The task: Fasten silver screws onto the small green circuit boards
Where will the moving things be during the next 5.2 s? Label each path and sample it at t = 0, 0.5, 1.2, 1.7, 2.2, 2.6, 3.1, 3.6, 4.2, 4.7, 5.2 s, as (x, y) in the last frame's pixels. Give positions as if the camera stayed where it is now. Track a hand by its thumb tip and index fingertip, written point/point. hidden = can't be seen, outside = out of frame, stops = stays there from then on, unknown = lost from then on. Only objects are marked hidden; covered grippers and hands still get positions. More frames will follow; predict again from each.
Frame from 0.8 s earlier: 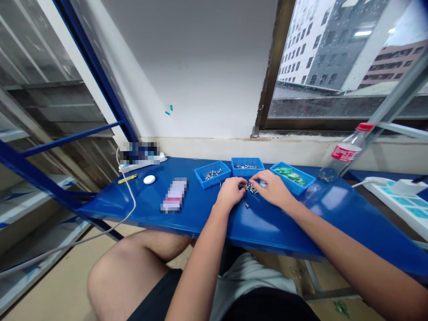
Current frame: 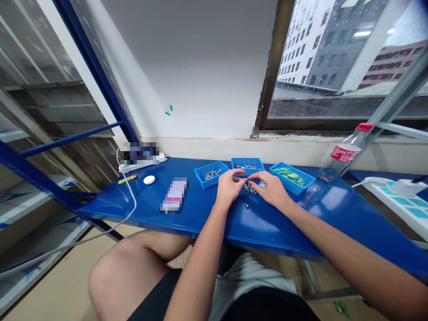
small silver screw: (245, 178) (250, 177) (250, 177) (247, 175) (249, 175) (247, 180) (250, 176) (256, 169) (253, 174) (249, 178) (248, 179)
left hand: (246, 180)/(245, 173) (250, 179)/(251, 173) (251, 178)/(250, 177) (244, 177)/(246, 175) (244, 180)/(250, 176) (247, 186)/(245, 182) (248, 177)/(243, 169) (252, 193)/(254, 187) (244, 184)/(247, 176) (250, 184)/(252, 172) (247, 184)/(251, 170)
right hand: (252, 183)/(248, 180) (251, 181)/(251, 179) (251, 180)/(249, 181) (251, 180)/(250, 179) (253, 179)/(250, 175) (249, 183)/(248, 182) (252, 179)/(252, 180) (254, 169)/(258, 175) (253, 177)/(254, 178) (250, 179)/(251, 176) (249, 183)/(252, 178)

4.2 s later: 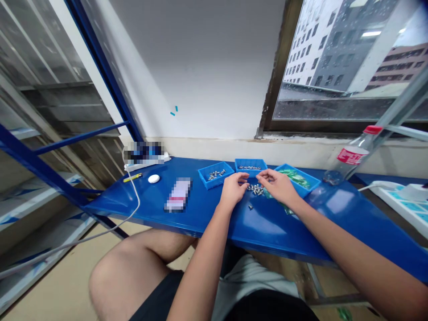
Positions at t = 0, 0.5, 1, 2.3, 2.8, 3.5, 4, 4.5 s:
small silver screw: (257, 175) (253, 178) (252, 180) (251, 178) (254, 178) (253, 179) (258, 167) (232, 161)
left hand: (248, 185)/(251, 177) (254, 185)/(256, 173) (251, 185)/(255, 171) (251, 183)/(253, 180) (253, 181)/(254, 180) (250, 183)/(253, 180) (254, 189)/(255, 182) (248, 190)/(254, 187)
right hand: (257, 178)/(258, 179) (254, 180)/(255, 177) (253, 183)/(256, 179) (254, 181)/(254, 179) (255, 183)/(254, 179) (253, 184)/(255, 180) (260, 174)/(258, 169) (236, 165)/(232, 162)

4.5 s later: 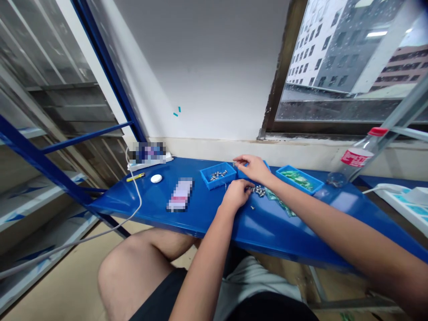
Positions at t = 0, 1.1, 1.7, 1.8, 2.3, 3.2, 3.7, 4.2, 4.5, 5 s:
small silver screw: hidden (252, 181) (254, 177) (255, 178) (253, 179) (258, 166) hidden hidden hidden hidden
left hand: (250, 191)/(256, 188) (250, 188)/(255, 175) (253, 180)/(255, 178) (255, 180)/(257, 181) (250, 184)/(254, 179) (252, 191)/(257, 190) (249, 188)/(255, 187) (252, 186)/(257, 178) (252, 187)/(257, 176) (251, 184)/(254, 173)
right hand: (239, 166)/(234, 163) (253, 183)/(256, 182) (256, 182)/(254, 178) (257, 182)/(255, 178) (253, 183)/(255, 180) (256, 166)/(258, 164) (239, 155)/(237, 151) (255, 180)/(255, 177) (253, 184)/(256, 181) (255, 187)/(253, 181)

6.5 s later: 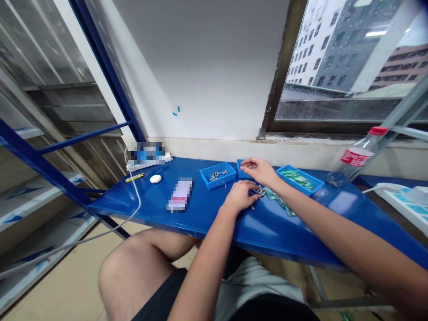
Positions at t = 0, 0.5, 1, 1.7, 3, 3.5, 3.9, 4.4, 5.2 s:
small silver screw: hidden hidden (253, 180) (254, 181) (253, 179) (231, 161) hidden hidden hidden
left hand: (260, 196)/(261, 189) (252, 191)/(256, 189) (249, 183)/(253, 180) (250, 184)/(256, 178) (250, 182)/(254, 176) (262, 195)/(261, 187) (256, 192)/(258, 187) (254, 191)/(259, 188) (250, 184)/(256, 177)
right hand: (241, 168)/(241, 165) (249, 174)/(246, 170) (256, 182)/(253, 179) (254, 184)/(257, 182) (255, 183)/(256, 179) (233, 163)/(232, 162) (252, 173)/(250, 173) (263, 182)/(261, 182) (260, 183)/(258, 182)

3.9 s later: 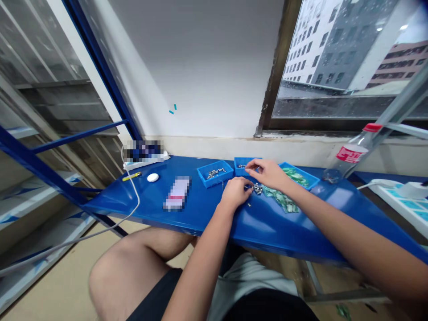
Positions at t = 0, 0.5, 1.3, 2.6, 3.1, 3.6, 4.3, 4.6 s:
left hand: (252, 190)/(255, 185) (250, 189)/(256, 186) (247, 182)/(252, 175) (250, 183)/(254, 176) (250, 181)/(252, 172) (251, 180)/(253, 178) (250, 182)/(253, 176) (254, 180)/(255, 181)
right hand: (248, 171)/(247, 171) (259, 180)/(257, 180) (256, 181)/(254, 180) (254, 180)/(252, 179) (256, 182)/(252, 178) stops

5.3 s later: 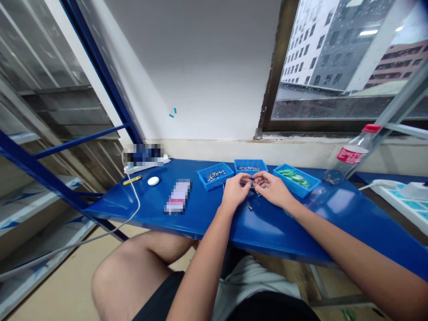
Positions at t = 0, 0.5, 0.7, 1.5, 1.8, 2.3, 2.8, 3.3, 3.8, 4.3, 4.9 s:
small silver screw: (253, 179) (252, 179) (252, 180) (228, 162) hidden hidden hidden hidden hidden hidden hidden
left hand: (249, 184)/(253, 179) (252, 183)/(253, 181) (251, 185)/(253, 182) (248, 190)/(254, 188) (249, 190)/(252, 187) (248, 180)/(251, 179) (247, 185)/(252, 172) (251, 182)/(254, 182) (247, 185)/(251, 179) (252, 181)/(254, 182) (248, 183)/(251, 176)
right hand: (255, 186)/(253, 181) (255, 183)/(253, 180) (253, 183)/(253, 180) (231, 163)/(230, 163) (239, 169)/(237, 169) (253, 182)/(252, 180) stops

